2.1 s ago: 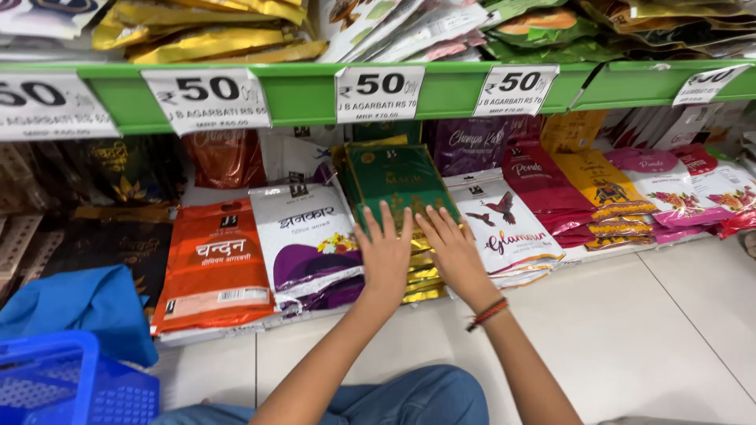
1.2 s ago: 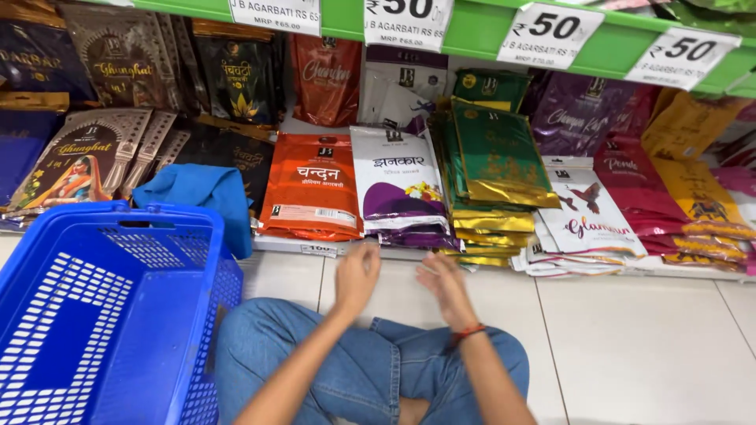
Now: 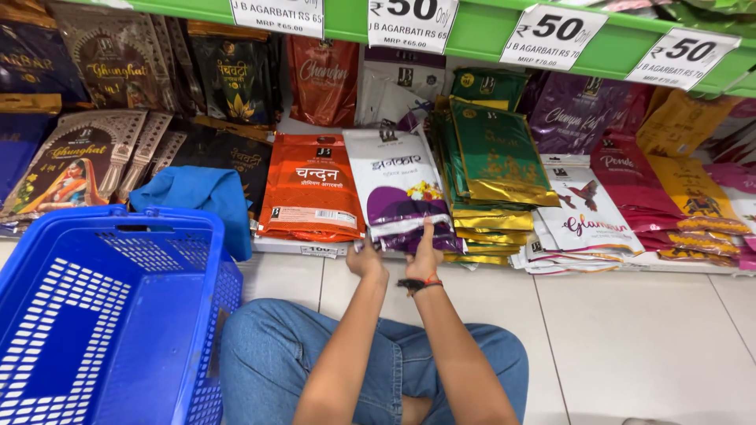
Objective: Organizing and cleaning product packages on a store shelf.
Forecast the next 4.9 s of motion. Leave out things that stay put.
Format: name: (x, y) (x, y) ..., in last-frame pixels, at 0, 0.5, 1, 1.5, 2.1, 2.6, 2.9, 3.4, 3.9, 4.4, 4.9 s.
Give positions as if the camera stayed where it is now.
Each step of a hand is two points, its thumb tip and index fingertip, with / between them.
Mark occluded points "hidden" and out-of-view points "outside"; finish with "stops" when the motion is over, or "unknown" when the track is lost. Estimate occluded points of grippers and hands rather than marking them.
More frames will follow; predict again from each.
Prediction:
stack of white and purple incense packets: (398, 189) (397, 239) (398, 240) (402, 247) (406, 277) (383, 299) (279, 320) (116, 365) (157, 363) (115, 362) (115, 362)
white and purple Jhankar incense packet: hidden hidden hidden hidden hidden hidden hidden (389, 232) (389, 232) (388, 216) (382, 217)
left hand: (368, 240)/(362, 236) (352, 283)/(353, 283) (371, 258)/(355, 251) (378, 264)/(342, 265) (386, 279)/(340, 272) (343, 313)/(327, 289) (143, 389)/(202, 314) (53, 404)/(86, 381) (150, 400)/(136, 333) (374, 226)/(365, 200) (370, 224)/(345, 207)
right hand: (429, 219)/(425, 229) (421, 275)/(424, 273) (443, 303)/(426, 293) (437, 270)/(425, 278) (436, 279)/(423, 282) (435, 301)/(411, 302) (320, 345)/(299, 333) (110, 381)/(88, 406) (117, 381)/(153, 324) (409, 238)/(428, 221) (399, 233)/(406, 233)

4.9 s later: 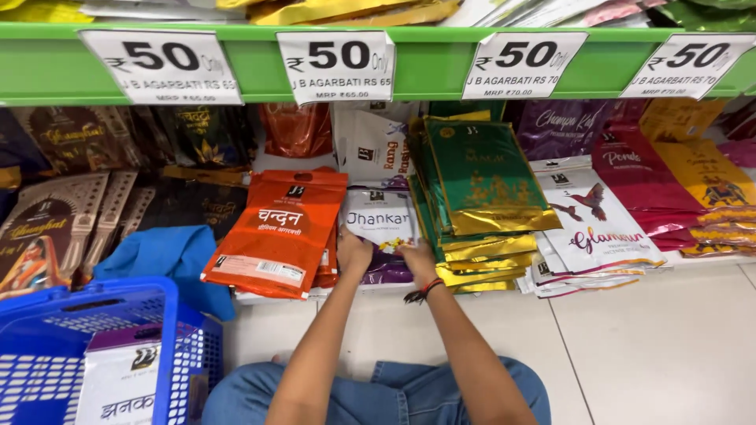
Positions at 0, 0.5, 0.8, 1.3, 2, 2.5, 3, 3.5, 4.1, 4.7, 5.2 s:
white and purple Jhankar incense packet: (380, 231) (384, 247) (260, 291) (89, 377) (118, 422) outside (117, 414) stops
blue cleaning cloth: (163, 260) (163, 260) (163, 260) (163, 260) (163, 260) (145, 266) (311, 206) (376, 250) (392, 231) (388, 220) (367, 247)
left hand: (367, 240)/(342, 226) (374, 242)/(373, 233) (208, 316)/(181, 258) outside/(12, 399) outside/(105, 391) outside/(48, 403) (178, 316)/(165, 280) (401, 256)/(391, 231) (421, 236)/(410, 211) (414, 221)/(400, 199) (383, 244)/(365, 221)
right hand: (398, 246)/(406, 245) (409, 259)/(402, 263) (296, 329)/(297, 308) (127, 419)/(137, 362) (106, 408)/(78, 379) (174, 260)/(164, 240) (363, 176)/(364, 139) (412, 270)/(406, 244) (416, 274)/(426, 237) (414, 270)/(421, 235) (414, 280)/(422, 235)

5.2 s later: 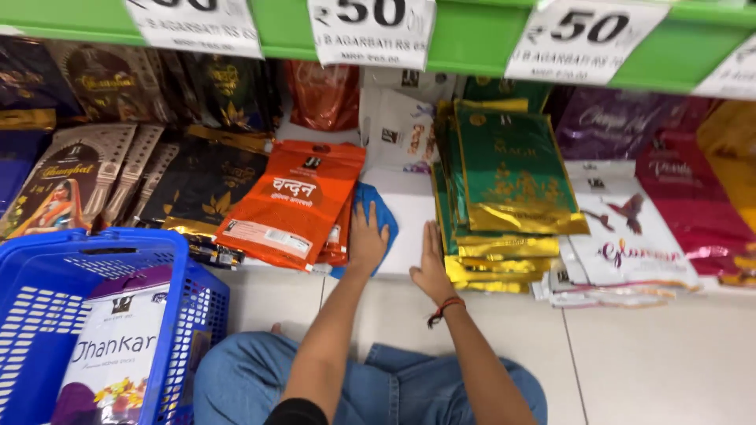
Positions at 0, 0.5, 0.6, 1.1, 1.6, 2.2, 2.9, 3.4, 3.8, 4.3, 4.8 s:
white and purple Jhankar incense packet: (112, 352) (112, 352) (112, 352) (112, 352) (112, 352) (112, 352) (112, 352) (180, 344) (48, 381) (359, 222) (371, 207)
blue cleaning cloth: (370, 227) (367, 238) (370, 215) (391, 242) (362, 264) (74, 284) (37, 280) (60, 248) stops
left hand: (386, 225)/(371, 201) (387, 240)/(371, 214) (387, 218)/(367, 193) (415, 257)/(417, 229) (355, 242)/(349, 223) outside outside (160, 330)/(141, 345) (0, 389)/outside (326, 222)/(297, 173) (356, 247)/(363, 223)
right hand: (414, 264)/(427, 220) (423, 269)/(425, 219) (421, 267)/(423, 219) (415, 267)/(421, 225) (376, 279)/(391, 219) (97, 291)/(10, 212) (123, 294)/(94, 287) (170, 335)/(222, 305) (77, 357)/(75, 310) (377, 242)/(408, 196) (382, 264)/(386, 226)

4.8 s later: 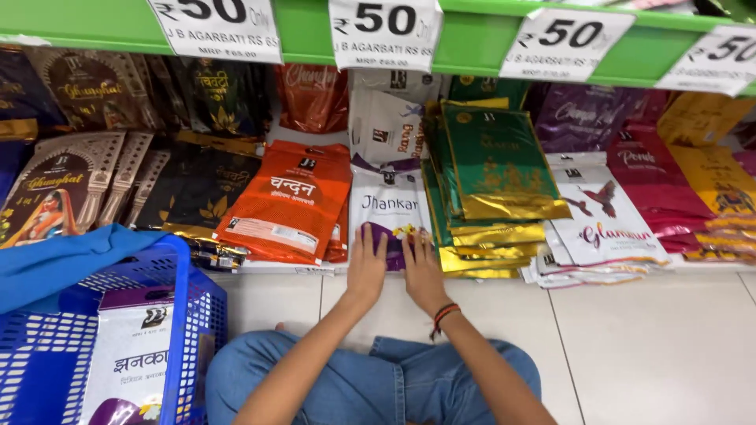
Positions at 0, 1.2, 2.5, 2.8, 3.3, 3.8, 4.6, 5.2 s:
white and purple Jhankar incense packet: (389, 215) (429, 199) (429, 199) (429, 199) (429, 199) (429, 199) (429, 199) hidden
white and purple Jhankar incense packet: (132, 360) (216, 350) (333, 234) (418, 216) (406, 199) (413, 205) (424, 204) (424, 204)
white and purple Jhankar incense packet: hidden hidden (169, 372) (169, 372) (169, 372) (169, 372) (212, 369) (189, 381)
left hand: (376, 257)/(383, 232) (175, 352)/(154, 347) (312, 257)/(258, 201) (402, 226)/(366, 185) (403, 248)/(399, 218) (405, 246)/(405, 215) (195, 356)/(175, 351) (143, 370)/(129, 375)
right hand: (403, 272)/(406, 235) (213, 334)/(223, 320) (373, 247)/(378, 223) (439, 225)/(451, 210) (415, 253)/(429, 221) (421, 254)/(430, 222) (186, 336)/(209, 304) (201, 343)/(198, 345)

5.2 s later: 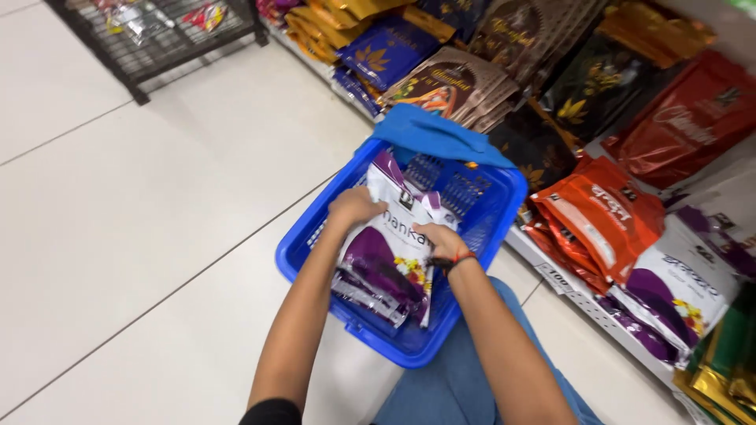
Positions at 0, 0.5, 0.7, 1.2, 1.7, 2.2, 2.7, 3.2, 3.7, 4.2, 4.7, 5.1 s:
white and purple Jhankar incense packet: (393, 242) (561, 224) (652, 267) (662, 255) (664, 271) (685, 288) (685, 288) (685, 288) (685, 288) hidden hidden hidden
white and purple Jhankar incense packet: hidden (401, 226) (401, 226) (401, 226) (401, 226) (401, 226) (404, 238) (404, 231) (535, 260) (693, 274) (708, 268) (702, 268)
left hand: (390, 210)/(369, 205) (568, 177)/(544, 153) (646, 242)/(639, 195) (628, 275)/(632, 246) (638, 306)/(664, 272) (553, 236)/(570, 209) (381, 217)/(371, 199) (390, 219)/(371, 210) (493, 264)/(461, 224) (643, 268)/(647, 242) (626, 292)/(667, 273) (626, 278)/(668, 268)
right hand: (413, 224)/(405, 224) (582, 275)/(625, 236) (682, 306)/(724, 287) (651, 303)/(697, 288) (651, 312)/(691, 300) (591, 252)/(626, 218) (417, 237)/(446, 233) (418, 232)/(417, 237) (562, 299)/(590, 253) (682, 308)/(736, 299) (663, 324)/(711, 310) (654, 320)/(703, 308)

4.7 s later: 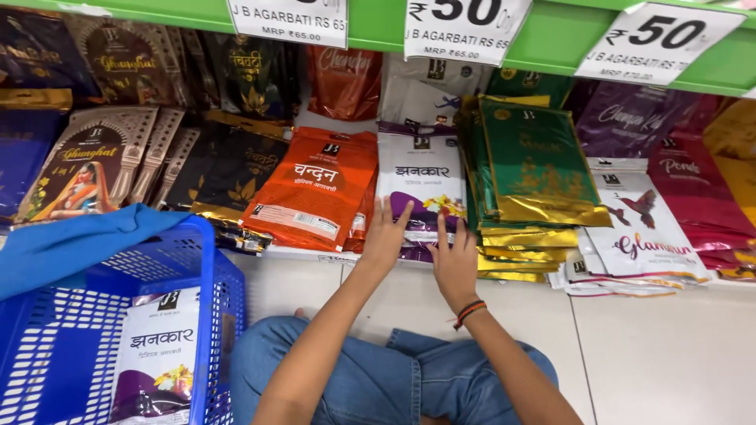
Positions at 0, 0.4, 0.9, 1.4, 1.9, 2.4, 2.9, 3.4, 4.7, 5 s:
white and purple Jhankar incense packet: (159, 354) (159, 354) (159, 354) (215, 344) (202, 323) (218, 304) (416, 191) (412, 189) (444, 181) (444, 181)
white and purple Jhankar incense packet: hidden hidden hidden hidden outside outside outside outside (185, 389) (224, 356)
left hand: (399, 235)/(409, 201) (395, 221)/(412, 193) (225, 297)/(230, 258) (175, 354)/(167, 346) (190, 346)/(185, 348) (171, 304)/(161, 272) (395, 202)/(379, 173) (404, 257)/(405, 194) (183, 335)/(177, 323) (219, 350)/(190, 345)
right hand: (428, 246)/(442, 215) (426, 244)/(442, 213) (324, 283)/(316, 254) (215, 331)/(253, 294) (191, 334)/(211, 326) (224, 293)/(234, 261) (434, 227)/(450, 194) (412, 242)/(418, 205) (189, 311)/(204, 282) (217, 313)/(224, 311)

